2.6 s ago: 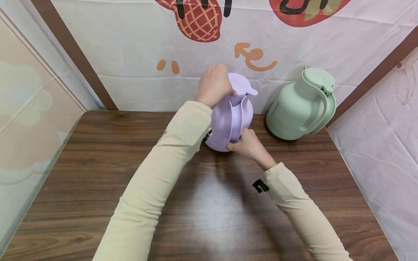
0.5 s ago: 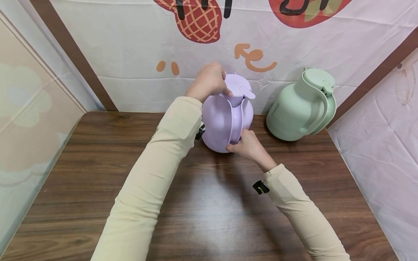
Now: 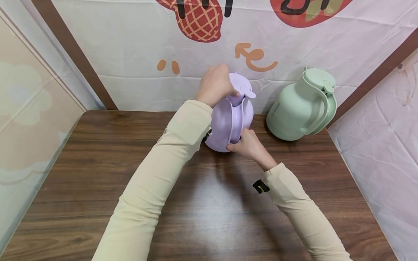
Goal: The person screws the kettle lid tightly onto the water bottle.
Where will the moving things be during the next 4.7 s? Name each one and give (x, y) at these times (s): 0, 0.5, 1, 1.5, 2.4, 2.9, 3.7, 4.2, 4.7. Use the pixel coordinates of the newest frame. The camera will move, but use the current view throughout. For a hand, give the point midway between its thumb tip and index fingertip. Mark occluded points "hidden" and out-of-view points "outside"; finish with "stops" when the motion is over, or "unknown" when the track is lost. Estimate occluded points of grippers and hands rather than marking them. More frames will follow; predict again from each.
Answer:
left hand: (226, 89) (225, 88) (224, 89) (224, 90) (223, 90) (222, 90) (235, 93) (236, 96) (234, 99)

